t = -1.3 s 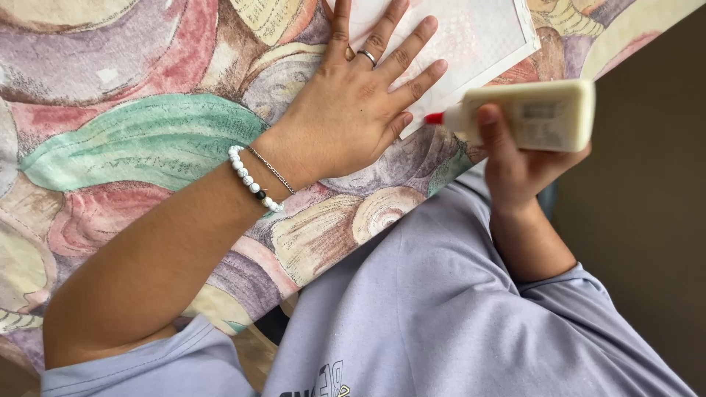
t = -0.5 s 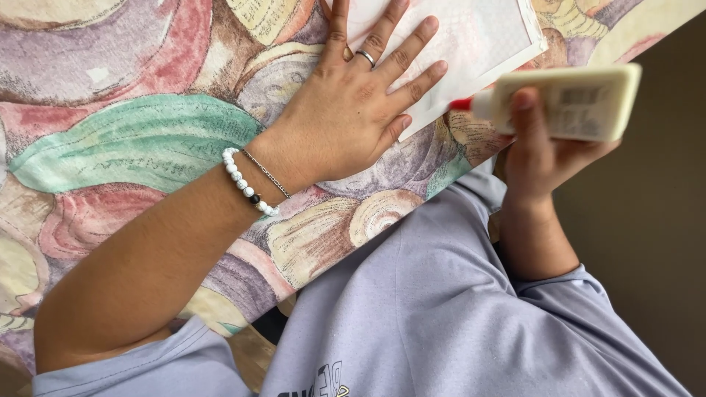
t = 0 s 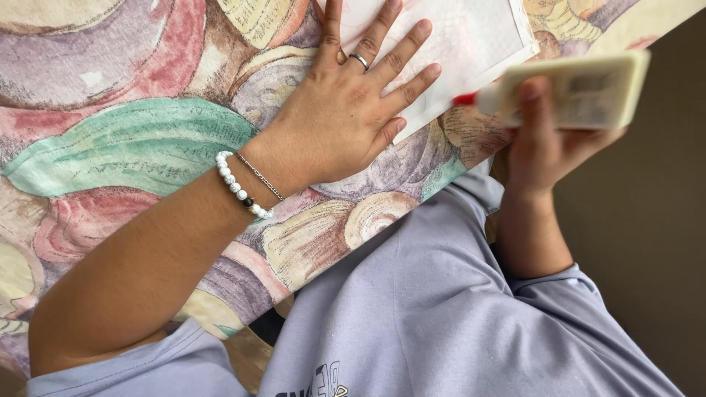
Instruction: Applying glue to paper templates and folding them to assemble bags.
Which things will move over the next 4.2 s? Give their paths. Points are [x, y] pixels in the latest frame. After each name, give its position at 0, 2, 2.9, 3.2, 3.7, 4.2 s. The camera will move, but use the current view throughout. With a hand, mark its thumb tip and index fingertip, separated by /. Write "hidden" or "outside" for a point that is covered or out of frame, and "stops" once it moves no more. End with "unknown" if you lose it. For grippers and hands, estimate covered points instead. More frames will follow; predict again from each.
white glue bottle with red nozzle: [566, 94] hidden outside stops
orange and white Waffle Haus paper bag: [447, 42] [422, 39] [470, 96] [451, 198] [479, 73] [469, 104]
left hand: [409, 125]/[441, 69] [406, 137]/[434, 98] [344, 10]/[360, 32] [440, 130]/[424, 169] [416, 89]/[394, 130] [449, 54]/[456, 28]

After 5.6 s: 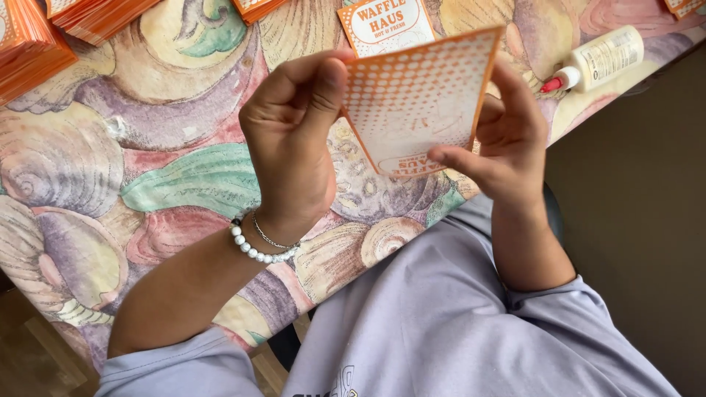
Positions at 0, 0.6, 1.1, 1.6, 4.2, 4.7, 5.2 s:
orange and white Waffle Haus paper bag: [419, 105] [439, 144] [441, 140] [476, 173] hidden hidden hidden
left hand: [339, 74]/[344, 59] [381, 98]/[378, 94] [377, 98]/[374, 91] [434, 186]/[434, 148] [415, 250]/[423, 190] [420, 249]/[427, 188] [416, 212]/[417, 157]
right hand: [438, 156]/[496, 52] [507, 148]/[581, 57] [518, 119]/[594, 56] [500, 123]/[507, 92] unknown

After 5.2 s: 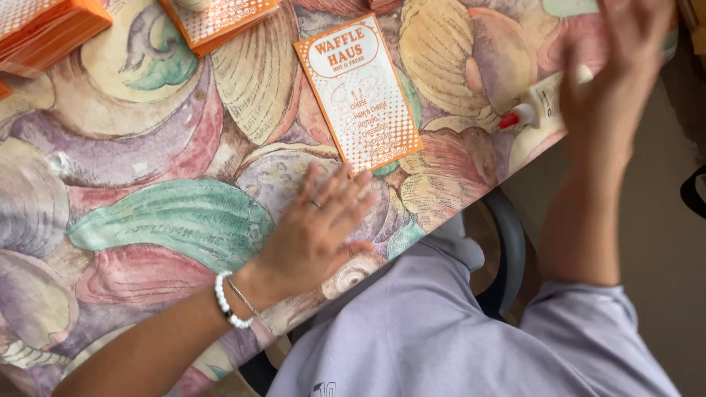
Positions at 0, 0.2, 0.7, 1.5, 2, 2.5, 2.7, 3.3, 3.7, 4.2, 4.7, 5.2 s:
white glue bottle with red nozzle: [549, 100] [549, 100] [549, 100] [549, 100] [565, 87] [626, 100] [517, 156] [393, 181] [372, 204] [375, 200] [395, 186] [414, 168]
orange and white Waffle Haus paper bag: [357, 96] [357, 96] [304, 105] [317, 119] [341, 108] stops
left hand: [377, 244]/[379, 188] [368, 209]/[361, 147] [250, 141]/[265, 133] [322, 194]/[334, 136] [363, 161]/[381, 118] [322, 184]/[340, 139] [328, 178]/[344, 133] [333, 193]/[354, 150] stops

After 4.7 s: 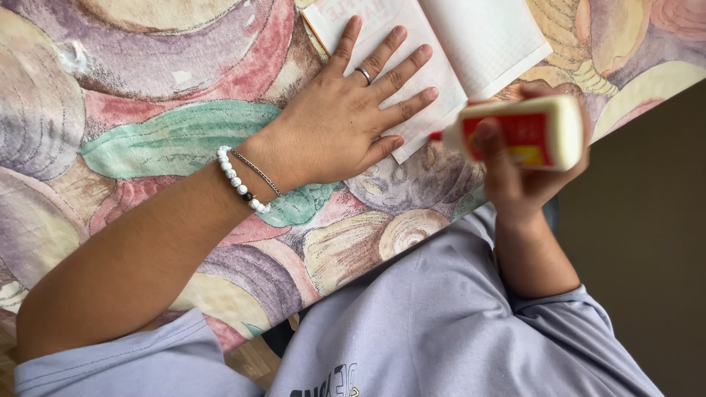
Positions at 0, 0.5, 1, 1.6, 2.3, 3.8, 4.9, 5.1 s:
white glue bottle with red nozzle: [517, 135] [544, 115] [577, 94] [650, 98] [638, 141] [554, 177] [634, 148] [583, 167]
orange and white Waffle Haus paper bag: [430, 46] [430, 46] [430, 46] [420, 58] [450, 66] [453, 80] stops
left hand: [405, 144]/[438, 93] [404, 145]/[440, 94] [404, 144]/[439, 93] [401, 148]/[430, 101] [494, 128]/[523, 93] [441, 172]/[470, 132] stops
right hand: [486, 119]/[528, 101] [519, 97]/[559, 84] [562, 77]/[619, 66] [653, 81]/outside [595, 126]/[643, 110] [518, 164]/[565, 147] [607, 125]/[663, 116] [561, 146]/[612, 136]

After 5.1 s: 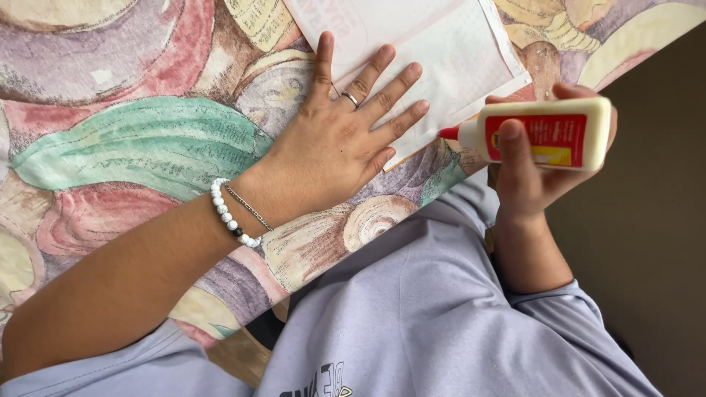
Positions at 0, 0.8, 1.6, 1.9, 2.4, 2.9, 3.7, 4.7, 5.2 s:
white glue bottle with red nozzle: [536, 135] [586, 105] [667, 23] [658, 16] stops
orange and white Waffle Haus paper bag: [410, 46] [410, 46] [392, 58] [405, 62] [423, 83] [465, 134] [457, 218] [461, 117] [451, 127]
left hand: [398, 152]/[430, 106] [398, 153]/[429, 106] [381, 160]/[408, 125] [379, 147]/[400, 139] [383, 151]/[395, 146] [347, 45]/[316, 99] [419, 163]/[426, 167] [425, 117]/[413, 40] [417, 95]/[424, 73]
right hand: [522, 113]/[578, 96] [581, 81]/[633, 64] outside/[676, 18] outside [458, 79]/outside [513, 102]/[512, 78] [495, 124]/[464, 156] [499, 87]/outside [522, 92]/outside

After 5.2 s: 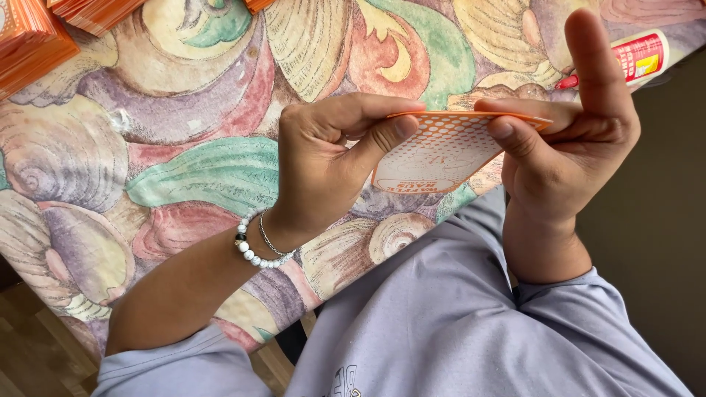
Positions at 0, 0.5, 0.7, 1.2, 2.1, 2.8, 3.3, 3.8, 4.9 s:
orange and white Waffle Haus paper bag: [447, 148] [438, 154] [434, 145] [428, 123] [428, 115] [433, 118] [422, 125] [414, 125] [470, 129]
left hand: [414, 122]/[418, 108] [403, 114]/[402, 107] [398, 109]/[401, 101] [369, 101]/[371, 82] [357, 82]/[351, 74] [357, 82]/[352, 77] [395, 185]/[393, 127] [386, 181]/[382, 120] [439, 247]/[442, 179]
right hand: [500, 120]/[588, 28] [488, 105]/[557, 23] [475, 96]/[515, 45] [463, 114]/[484, 52] [498, 101]/[546, 38] [506, 84]/[547, 33] [443, 68]/[438, 55] [418, 94]/[414, 90] [478, 164]/[545, 104]

